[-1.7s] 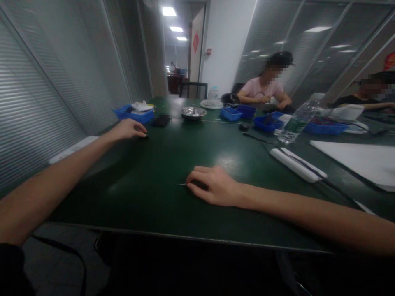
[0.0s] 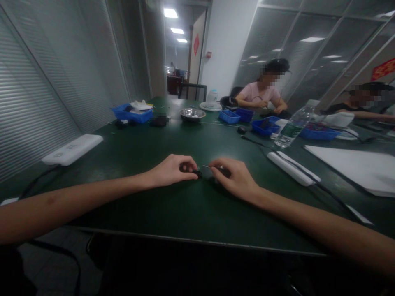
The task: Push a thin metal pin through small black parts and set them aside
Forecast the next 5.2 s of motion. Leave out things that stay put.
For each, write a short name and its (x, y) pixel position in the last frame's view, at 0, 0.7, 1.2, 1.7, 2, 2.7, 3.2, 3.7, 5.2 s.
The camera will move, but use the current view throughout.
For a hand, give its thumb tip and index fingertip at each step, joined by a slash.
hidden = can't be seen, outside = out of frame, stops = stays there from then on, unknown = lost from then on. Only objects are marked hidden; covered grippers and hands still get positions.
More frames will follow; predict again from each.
small green-handled screwdriver with thin metal shaft: (220, 169) (220, 169) (220, 171) (219, 171) (219, 171) (219, 171) (219, 171) (215, 177) (217, 175)
small black part with green insert: (199, 174) (177, 148) (139, 130) (138, 129) (138, 129) (153, 136) (152, 134) (192, 171) (198, 175)
left hand: (198, 178)/(198, 170) (175, 150)/(178, 145) (143, 132)/(141, 130) (144, 131)/(141, 127) (142, 131)/(140, 127) (153, 137)/(152, 134) (152, 136)/(152, 133) (188, 172)/(193, 167) (197, 177)/(198, 174)
right hand: (213, 169)/(210, 169) (214, 169)/(211, 169) (213, 171)/(210, 170) (213, 172)/(210, 171) (213, 172)/(210, 171) (212, 172)/(210, 172) (212, 173)/(210, 172) (210, 178)/(207, 176) (212, 175)/(209, 176)

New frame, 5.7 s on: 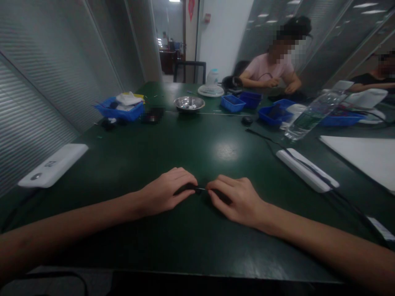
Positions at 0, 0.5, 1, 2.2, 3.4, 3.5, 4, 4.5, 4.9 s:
small green-handled screwdriver with thin metal shaft: (217, 192) (216, 193) (215, 190) (218, 188) (223, 181) (223, 184) stops
small black part with green insert: (196, 190) (199, 188) (199, 185) (195, 182) (166, 163) (152, 155) (125, 144) (126, 144) (123, 148)
left hand: (193, 193)/(198, 188) (193, 191)/(200, 187) (194, 187)/(202, 182) (196, 187)/(198, 182) (159, 165)/(167, 161) (146, 157)/(154, 152) (122, 146)/(125, 139) (120, 149)/(126, 139) (128, 150)/(130, 146)
right hand: (212, 193)/(208, 191) (210, 193)/(206, 193) (211, 191)/(206, 189) (212, 189)/(207, 188) (215, 182)/(211, 181) (214, 184)/(210, 183) (213, 186)/(209, 184) stops

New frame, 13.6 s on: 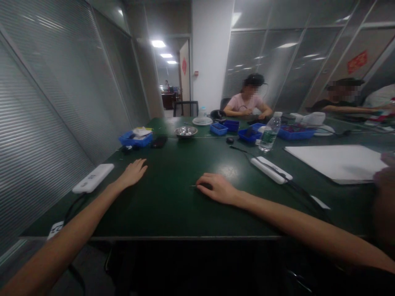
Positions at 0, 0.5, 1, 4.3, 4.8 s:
left hand: (147, 166)/(146, 160) (140, 169)/(145, 163) (137, 168)/(139, 163) (141, 161)/(142, 158) (143, 165)/(144, 162)

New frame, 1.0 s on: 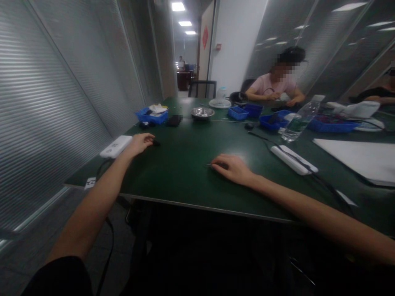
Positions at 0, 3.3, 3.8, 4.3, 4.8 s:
small black part with green insert: (157, 143) (157, 143) (160, 142) (160, 140) (206, 160)
left hand: (153, 143)/(155, 138) (158, 137)/(158, 134) (159, 140)/(160, 138) (160, 141)/(160, 139) (204, 162)/(206, 161)

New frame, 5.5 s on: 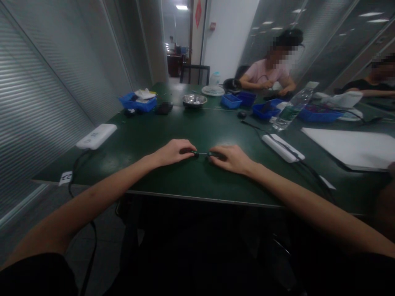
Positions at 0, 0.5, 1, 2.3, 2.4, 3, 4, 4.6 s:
small green-handled screwdriver with thin metal shaft: (214, 154) (213, 154) (210, 151) (234, 132) (235, 131) (231, 134) (227, 137) (211, 137)
small black part with green insert: (196, 155) (196, 155) (197, 154) (212, 150) (218, 149) (182, 132) (140, 125) (158, 126)
left hand: (193, 156)/(198, 153) (193, 156)/(197, 153) (194, 157)/(200, 148) (210, 151)/(213, 148) (216, 150)/(220, 149) (181, 134)/(183, 130) (140, 125)/(141, 124) (159, 127)/(156, 125)
right hand: (213, 159)/(209, 154) (211, 159)/(208, 153) (208, 156)/(206, 150) (229, 132)/(227, 135) (231, 131)/(229, 135) (226, 135)/(225, 137) (224, 137)/(222, 139) (208, 134)/(207, 138)

